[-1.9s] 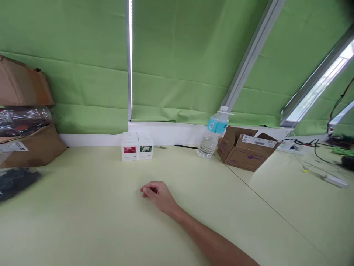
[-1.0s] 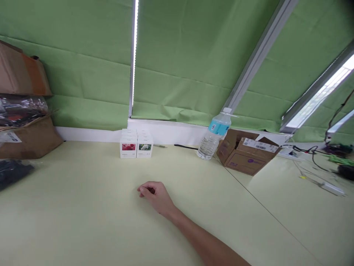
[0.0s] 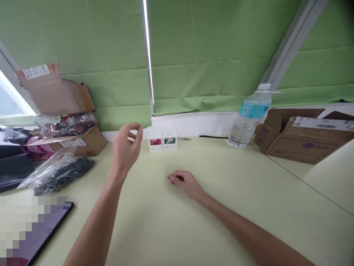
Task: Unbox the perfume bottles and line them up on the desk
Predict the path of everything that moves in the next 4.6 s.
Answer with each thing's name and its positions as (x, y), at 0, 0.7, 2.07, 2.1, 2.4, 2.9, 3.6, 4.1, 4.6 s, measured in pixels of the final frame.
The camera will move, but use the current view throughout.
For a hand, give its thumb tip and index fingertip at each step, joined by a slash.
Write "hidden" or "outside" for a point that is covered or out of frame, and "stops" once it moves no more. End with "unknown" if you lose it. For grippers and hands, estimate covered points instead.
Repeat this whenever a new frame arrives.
white perfume box with red flower picture: (155, 143) (157, 144) (168, 175) (168, 175) (169, 180) (166, 177) (166, 179) (169, 180) (168, 177)
right hand: (171, 178)/(170, 184) (171, 178)/(169, 184) (174, 181)/(171, 171) (174, 181)/(171, 171) (175, 185)/(173, 177) (172, 181)/(172, 179) (173, 176)/(168, 174) (175, 169)/(172, 167) (174, 168)/(174, 168)

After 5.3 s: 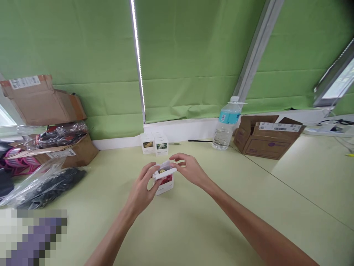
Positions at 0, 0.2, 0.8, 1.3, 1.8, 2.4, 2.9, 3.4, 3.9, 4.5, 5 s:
white perfume box with red flower picture: (164, 181) (165, 181) (163, 182) (160, 183) (162, 185) (162, 184) (160, 180) (160, 179) (159, 179) (142, 179) (144, 177)
folded white cardboard insert: hidden hidden hidden hidden hidden hidden (167, 176) (164, 175) (162, 177) (162, 181) (163, 181)
gold perfume cap: (164, 172) (164, 173) (164, 173) hidden hidden hidden hidden hidden hidden hidden (174, 182)
left hand: (159, 181)/(161, 168) (158, 181)/(163, 174) (156, 182)/(154, 174) (157, 185)/(151, 174) (159, 188)/(155, 173) (155, 192)/(158, 182) (152, 189)/(157, 177) (152, 188)/(156, 177) (151, 188)/(154, 176) (168, 196)/(171, 170) (166, 189)/(174, 175)
right hand: (172, 164)/(170, 162) (170, 170)/(169, 166) (169, 177)/(168, 178) (160, 174)/(164, 178) (161, 177)/(161, 176) (170, 183)/(168, 188) (166, 183)/(165, 184) (167, 184)/(166, 186) (166, 182)/(168, 185) (166, 184)/(167, 187) (170, 185)/(173, 187)

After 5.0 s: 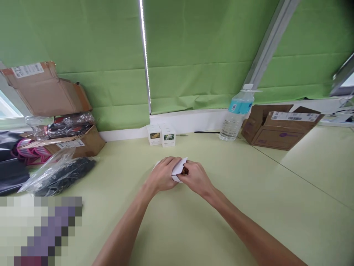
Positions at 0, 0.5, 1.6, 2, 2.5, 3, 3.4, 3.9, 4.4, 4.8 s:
white perfume box with red flower picture: (156, 166) hidden (150, 173) stops
folded white cardboard insert: (178, 168) (180, 168) (180, 171) (172, 153) (152, 163) stops
clear glass perfume bottle: hidden hidden (184, 168) (199, 158) (199, 173) (198, 180) (189, 178) (183, 175) (181, 170) (181, 170)
gold perfume cap: (185, 171) (191, 170) (196, 165) (213, 157) (205, 165) (198, 171) (194, 168) (195, 165) (190, 174) (195, 169)
left hand: (177, 177)/(185, 164) (176, 178)/(182, 163) (171, 165)/(173, 166) (160, 156)/(160, 158) (150, 153)/(146, 152) (194, 186)/(188, 175) (187, 182)/(186, 180) (183, 178)/(183, 175) (182, 175)/(179, 172) (182, 174)/(179, 171)
right hand: (182, 173)/(185, 175) (187, 174)/(190, 176) (193, 166)/(190, 169) (207, 158)/(205, 160) (204, 170)/(208, 177) (199, 179)/(204, 184) (194, 170)/(197, 178) (191, 168)/(187, 169) (193, 179)/(194, 183) (193, 175)/(190, 172)

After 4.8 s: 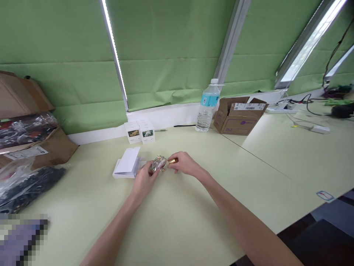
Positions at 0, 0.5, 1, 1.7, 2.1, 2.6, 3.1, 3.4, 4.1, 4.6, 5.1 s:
clear glass perfume bottle: (158, 165) (159, 163) (159, 162) (171, 142) (171, 136) (172, 131) stops
gold perfume cap: (173, 161) (171, 167) (170, 168) (170, 168) (170, 168) (170, 168) (169, 166) (170, 145) (172, 135) stops
left hand: (160, 169)/(157, 166) (159, 168)/(156, 162) (158, 169)/(156, 162) (157, 170)/(155, 162) (159, 172)/(159, 164) (159, 171)/(160, 165) (159, 170)/(160, 168) (160, 171)/(161, 170) stops
right hand: (170, 167)/(168, 165) (173, 170)/(170, 168) (165, 164)/(162, 156) (173, 143)/(173, 141) unknown

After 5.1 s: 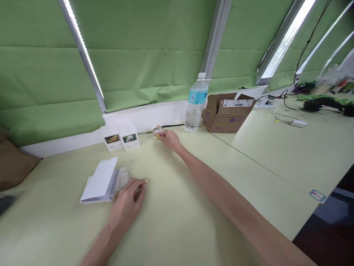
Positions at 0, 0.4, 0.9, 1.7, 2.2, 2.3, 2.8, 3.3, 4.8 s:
small gold spray nozzle: (147, 181) (147, 181) (146, 179) (162, 137) (164, 139) (163, 138) stops
left hand: (146, 187)/(147, 186) (142, 184)/(142, 185) (142, 184)/(142, 187) (142, 185)/(142, 190) (143, 185)/(142, 190) (143, 185)/(142, 191) (143, 185)/(143, 191) (143, 185)/(144, 190) (107, 192)/(97, 180)
right hand: (161, 139)/(161, 140) (149, 187)/(143, 177) (150, 181)/(148, 181) (164, 139)/(164, 141) (166, 140)/(165, 140) (166, 141)/(164, 140) (164, 139)/(162, 140) (164, 139)/(162, 141) (138, 178)/(137, 178)

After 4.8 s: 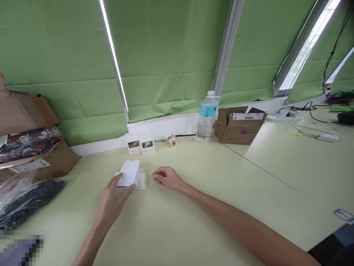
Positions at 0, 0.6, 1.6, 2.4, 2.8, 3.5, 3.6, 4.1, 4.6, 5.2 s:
white perfume box with red flower picture: (135, 184) (135, 184) (135, 184) (135, 184) (135, 184) (135, 184) (135, 184) (135, 184) (128, 183) (128, 179)
folded white cardboard insert: (129, 174) (143, 178) (141, 178) (124, 175) (124, 177) (73, 202) (67, 205) (45, 213) stops
left hand: (132, 184)/(123, 175) (146, 193)/(138, 180) (148, 192)/(139, 179) (125, 180)/(125, 175) (127, 179)/(128, 182) unknown
right hand: (155, 176)/(154, 178) (151, 175)/(154, 182) (148, 181)/(150, 172) (152, 175)/(150, 166) (150, 177)/(151, 162) (151, 180)/(151, 175) (150, 181)/(151, 175) (150, 181)/(150, 177) (145, 190)/(142, 185) (149, 180)/(144, 179)

